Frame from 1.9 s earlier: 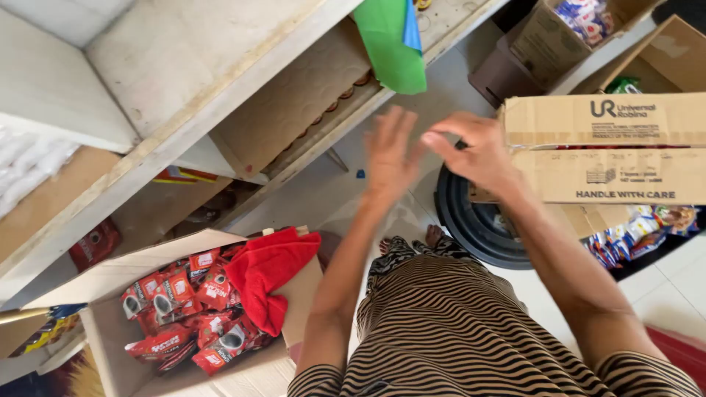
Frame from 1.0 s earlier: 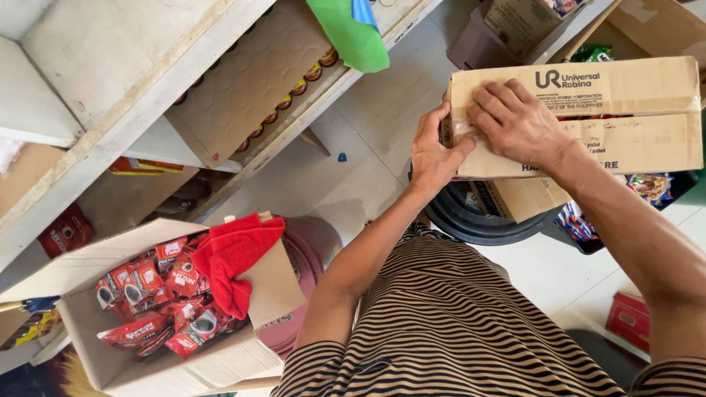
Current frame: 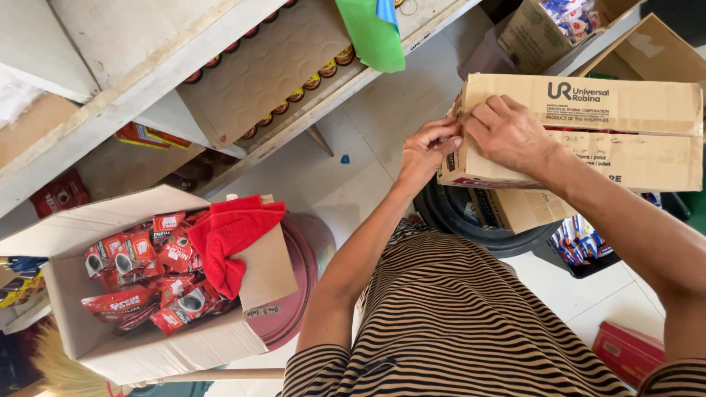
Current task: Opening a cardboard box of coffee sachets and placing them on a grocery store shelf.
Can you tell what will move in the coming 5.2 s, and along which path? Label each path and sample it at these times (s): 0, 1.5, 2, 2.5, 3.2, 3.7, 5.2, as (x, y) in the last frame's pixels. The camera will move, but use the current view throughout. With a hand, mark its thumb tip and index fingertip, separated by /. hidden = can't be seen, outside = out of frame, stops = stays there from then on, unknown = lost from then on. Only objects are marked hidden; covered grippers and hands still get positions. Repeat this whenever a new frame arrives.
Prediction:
Universal Robina cardboard box of red coffee sachets: (579, 132) (564, 133) (574, 134) (571, 125) (566, 126) (567, 121) (571, 119)
strip of brown packing tape: (582, 128) (575, 128) (581, 128) (581, 120) (578, 123) (578, 116) (684, 116)
long cardboard flap: (582, 104) (574, 100) (584, 101) (580, 91) (577, 93) (582, 85) (582, 88)
left hand: (460, 141)/(460, 126) (479, 145)/(461, 111) (485, 121)/(476, 113) (463, 120)/(465, 113) (459, 102)/(461, 98) (479, 82)/(479, 76) (496, 112)/(491, 97)
right hand: (478, 134)/(473, 123) (480, 113)/(471, 102) (494, 115)/(493, 107) (485, 112)/(480, 103) (486, 112)/(476, 99) (472, 113)/(481, 92) outside

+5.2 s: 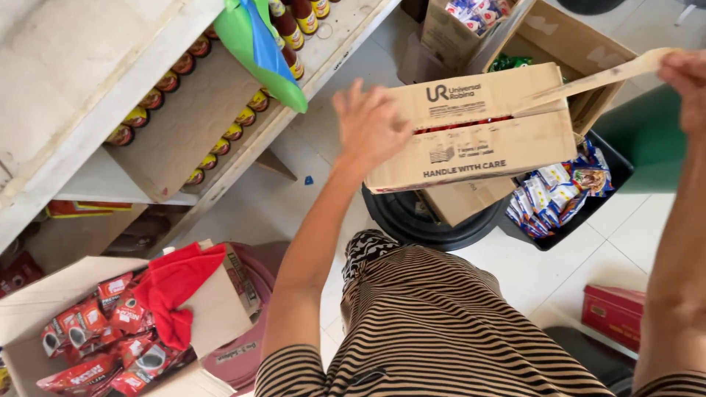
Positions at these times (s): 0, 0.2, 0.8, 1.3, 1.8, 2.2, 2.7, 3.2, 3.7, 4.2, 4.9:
Universal Robina cardboard box of red coffee sachets: (469, 127) (450, 139) (440, 155) (435, 157) (427, 149) (431, 147) (424, 145) (423, 149) (427, 138) (428, 130) (436, 126)
strip of brown packing tape: (601, 79) (543, 117) (522, 136) (590, 130) (596, 75) (521, 78) (512, 86) (491, 179) (536, 229) (562, 120) (491, 181)
long cardboard flap: (469, 97) (445, 115) (435, 131) (432, 135) (420, 105) (424, 101) (408, 87) (414, 83) (423, 75) (424, 71) (417, 72)
left hand: (412, 129)/(404, 116) (477, 146)/(488, 117) (477, 154)/(487, 127) (473, 154)/(479, 129) (464, 96)/(460, 89) (460, 107)/(469, 96) (449, 105)/(456, 67) (477, 176)/(479, 121) (447, 208)/(463, 150) (450, 184)/(444, 168) (444, 179)/(440, 167)
right hand: (673, 75)/(674, 77) (615, 99)/(642, 70) (529, 141)/(528, 132) (632, 128)/(635, 125) (615, 109)/(616, 117) (545, 129)/(538, 116) (506, 179)/(522, 143) (516, 208)/(517, 200) (500, 183)/(529, 147) (475, 154)/(533, 133) (571, 134)/(548, 133)

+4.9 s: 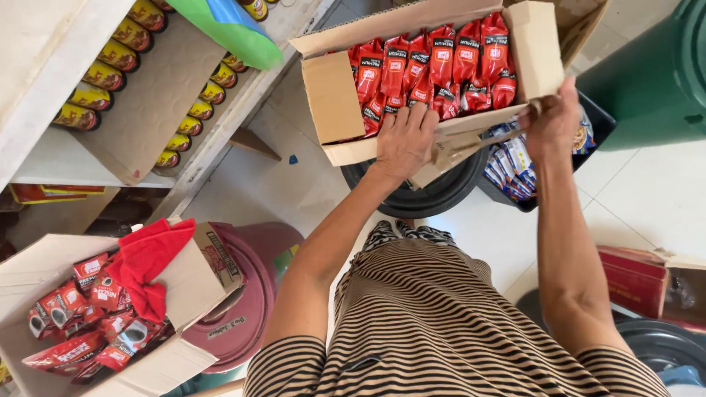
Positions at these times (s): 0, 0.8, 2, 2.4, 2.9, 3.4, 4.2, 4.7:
Universal Robina cardboard box of red coffee sachets: (425, 83) (427, 88) (433, 104) (434, 113) (435, 112) (414, 117) (405, 114) (411, 116)
long cardboard flap: (403, 22) (407, 26) (413, 22) (410, 42) (412, 28) (394, 36) (402, 39) (412, 44)
left hand: (435, 139)/(430, 125) (442, 149)/(435, 124) (488, 43)/(518, 3) (498, 47)/(522, 26) (448, 53)/outside (312, 93)/(315, 85) (314, 93)/(318, 90) (316, 89)/(320, 88)
right hand: (569, 85)/(545, 86) (408, 217)/(407, 212) (517, 47)/(526, 31) (513, 60)/(528, 51) (513, 61)/(529, 37) (305, 80)/(284, 71) (313, 82)/(314, 81) (324, 76)/(329, 68)

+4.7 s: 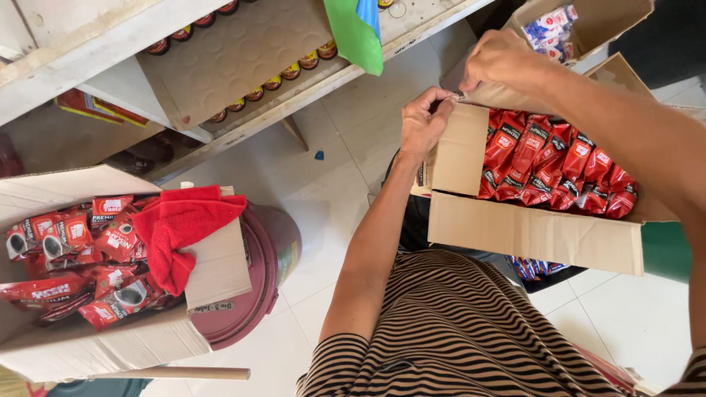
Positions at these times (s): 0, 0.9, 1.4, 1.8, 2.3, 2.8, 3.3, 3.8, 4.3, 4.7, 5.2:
Universal Robina cardboard box of red coffee sachets: (535, 163) (530, 164) (536, 166) (539, 164) (540, 171) (535, 166) (529, 170) (520, 174) (523, 170) (523, 171) (517, 172)
long cardboard flap: (574, 97) (563, 109) (568, 118) (562, 67) (564, 114) (601, 65) (559, 80) (548, 81) (548, 74) (645, 83) (621, 79)
left hand: (451, 98)/(454, 98) (462, 100)/(465, 95) (478, 104)/(480, 105) (482, 103)/(481, 106) (510, 108)/(510, 105) (507, 106)/(505, 107) (543, 119)/(545, 113) (541, 117)/(539, 118) (542, 120)/(540, 121) (548, 117)/(540, 119) (558, 126)/(568, 127)
right hand: (463, 88)/(467, 81) (504, 75)/(503, 67) (511, 111)/(520, 108) (535, 78)/(535, 65) (533, 128)/(553, 118) (585, 85)/(584, 80) (577, 131)/(595, 125) (567, 115)/(602, 132) (561, 114)/(585, 107) (622, 94)/(622, 82) (607, 122)/(625, 127)

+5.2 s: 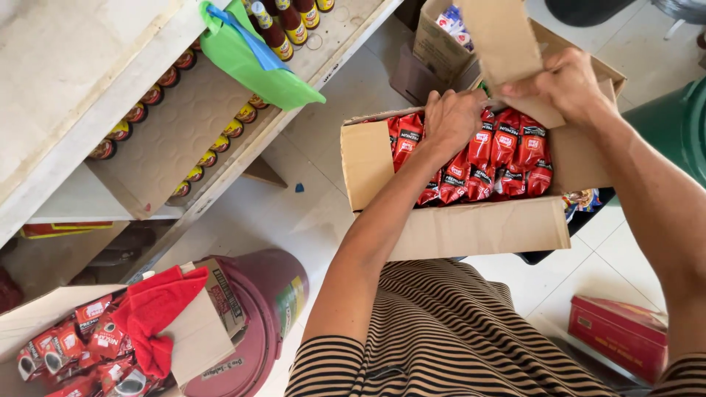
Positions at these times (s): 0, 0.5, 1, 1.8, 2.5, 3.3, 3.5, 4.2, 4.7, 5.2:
Universal Robina cardboard box of red coffee sachets: (455, 160) (451, 160) (448, 160) (437, 168) (438, 169) (436, 168) (441, 168) (444, 177) (445, 187) (451, 185)
long cardboard flap: (507, 50) (536, 39) (565, 42) (605, 72) hidden hidden hidden hidden hidden hidden
left hand: (474, 107)/(483, 104) (490, 109)/(490, 107) (511, 110)/(512, 112) (524, 116)/(532, 107) (485, 80)/(487, 62) (447, 77)/(446, 76) (438, 72)/(437, 69) (416, 81)/(413, 78) (424, 95)/(427, 80) (431, 97)/(432, 91)
right hand: (511, 90)/(530, 89) (530, 91)/(532, 68) (563, 76)/(568, 64) (651, 131)/(641, 117) (546, 189)/(551, 180) (541, 161)/(545, 153) (558, 176)/(563, 166) (584, 222)/(587, 224) (415, 102)/(418, 95) (442, 87)/(435, 90)

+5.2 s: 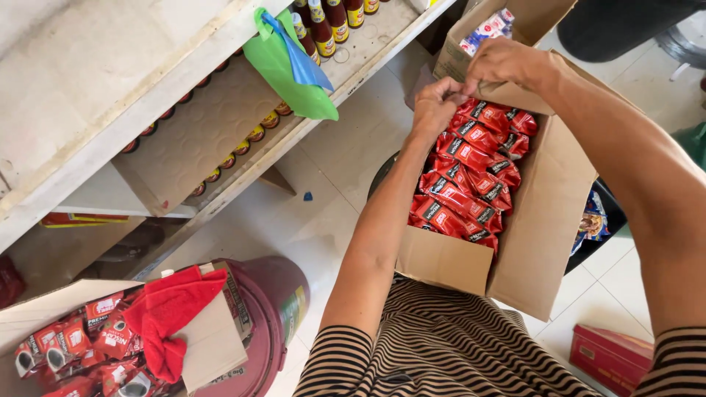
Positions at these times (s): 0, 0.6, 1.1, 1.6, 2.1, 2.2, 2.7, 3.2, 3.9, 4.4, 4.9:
Universal Robina cardboard box of red coffee sachets: (474, 182) (471, 188) (470, 191) (469, 190) (472, 189) (472, 188) (479, 189) (476, 193) stops
left hand: (462, 94)/(464, 89) (455, 103)/(465, 91) (459, 100)/(466, 94) (462, 102)/(467, 98) (460, 105)/(464, 97) (465, 104)/(467, 98) (472, 100)/(471, 96) (479, 106)/(480, 97) (475, 108)/(477, 101) (496, 109)/(489, 107) (498, 110)/(490, 112)
right hand: (474, 86)/(467, 88) (468, 100)/(471, 96) (475, 107)/(477, 98) (477, 106)/(473, 98) (462, 100)/(482, 98) (471, 101)/(478, 97) (480, 97)/(485, 94) (480, 100)/(488, 104) (498, 88)/(516, 72) (508, 118)/(532, 106) (524, 101)/(545, 101)

